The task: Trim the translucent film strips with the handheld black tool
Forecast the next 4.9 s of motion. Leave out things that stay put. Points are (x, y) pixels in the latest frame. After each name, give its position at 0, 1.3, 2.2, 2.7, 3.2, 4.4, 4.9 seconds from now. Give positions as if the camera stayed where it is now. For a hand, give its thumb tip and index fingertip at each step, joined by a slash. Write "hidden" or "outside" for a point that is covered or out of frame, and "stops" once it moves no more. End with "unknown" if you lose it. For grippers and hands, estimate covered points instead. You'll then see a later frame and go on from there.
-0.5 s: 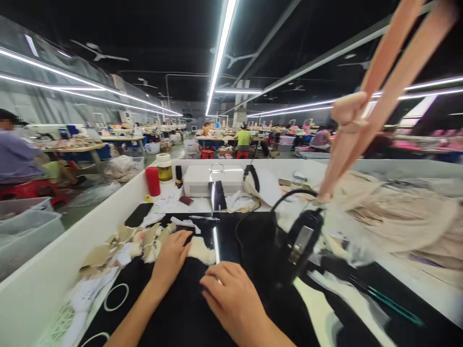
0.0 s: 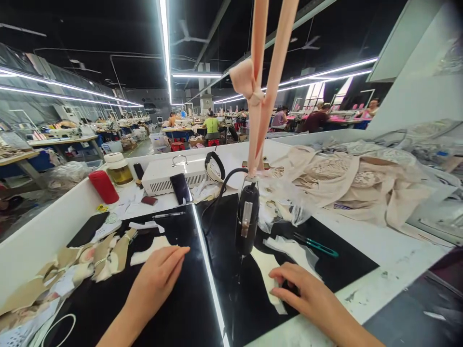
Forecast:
translucent film piece: (268, 275) (268, 275) (268, 275) (268, 275) (270, 278) (282, 240) (246, 332)
left hand: (182, 259)/(190, 249) (261, 310)/(263, 292) (266, 317)/(273, 305) (266, 319)/(273, 302) (275, 309)/(275, 314) (266, 324)/(275, 314) (236, 311)/(236, 305)
right hand: (274, 285)/(271, 284) (274, 281)/(275, 297) (276, 282)/(283, 298) (276, 276)/(282, 290) (274, 278)/(279, 293) (298, 219)/(288, 233) unknown

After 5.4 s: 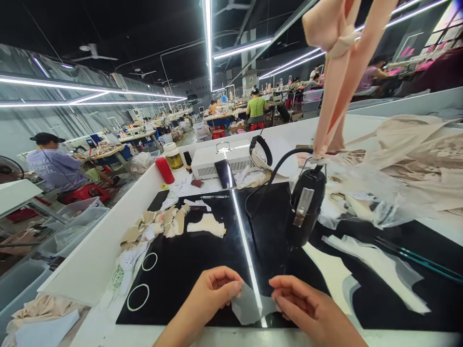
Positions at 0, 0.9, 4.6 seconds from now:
translucent film piece: (252, 305) (238, 293) (251, 290)
left hand: (247, 281)/(243, 288) (230, 269)/(225, 276) (232, 283)/(235, 287)

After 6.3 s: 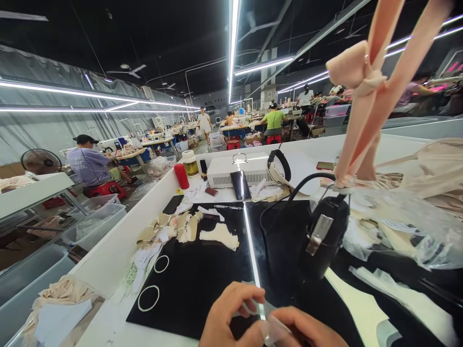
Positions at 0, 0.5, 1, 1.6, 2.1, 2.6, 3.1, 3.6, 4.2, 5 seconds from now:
translucent film piece: (273, 330) (272, 323) (257, 315) (253, 306) (253, 307) (256, 306) (257, 306) (268, 310) (271, 313) (271, 313)
black handheld electric cutter: (323, 238) (323, 238) (323, 238) (323, 238) (323, 238) (323, 238) (323, 238) (323, 238) (282, 234) (277, 233)
left hand: (264, 330)/(267, 303) (267, 322)/(259, 331) (258, 301)/(252, 301) (242, 298)/(243, 305) (242, 298)/(243, 306) (248, 298)/(253, 302) (256, 306)/(259, 300) (267, 317)/(263, 308) stops

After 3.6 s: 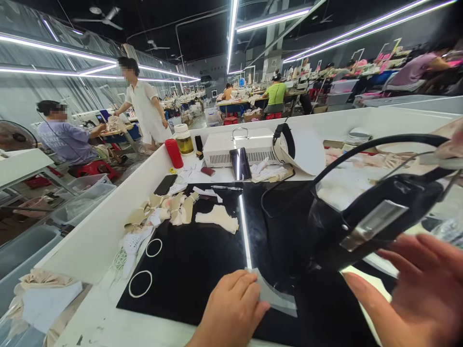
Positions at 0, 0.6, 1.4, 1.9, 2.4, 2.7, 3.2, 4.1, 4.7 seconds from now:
translucent film piece: (269, 294) (272, 296) (272, 296) (270, 296) (270, 295) (270, 295) (271, 297) (257, 291) (255, 288)
black handheld electric cutter: (369, 222) (311, 228) (301, 225) (291, 224) (291, 223) (285, 222) (346, 240) (418, 294) (411, 294)
left hand: (269, 303)/(263, 291) (268, 300)/(265, 295) (268, 299)/(264, 293) (269, 298)/(267, 289) (268, 297)/(266, 289) (268, 299)/(268, 292) (265, 299)/(266, 294) (289, 305)/(282, 320) (291, 311)/(286, 325)

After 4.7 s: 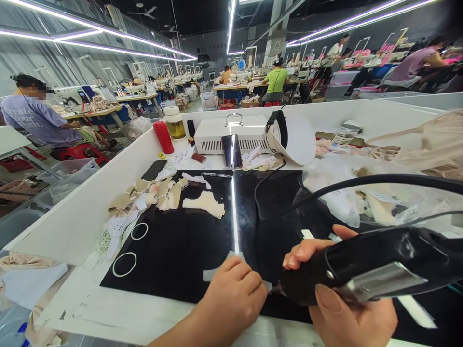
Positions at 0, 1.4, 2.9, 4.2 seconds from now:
translucent film piece: (236, 267) (237, 268) (214, 277) (204, 283)
black handheld electric cutter: (367, 269) (373, 269) (263, 239) (241, 242)
left hand: (266, 286)/(260, 297) (263, 288)/(263, 293) (206, 283)/(209, 281) (195, 288)/(203, 286)
right hand: (314, 274)/(334, 233) (320, 269)/(341, 228) (229, 255)/(248, 218) (213, 257)/(230, 218)

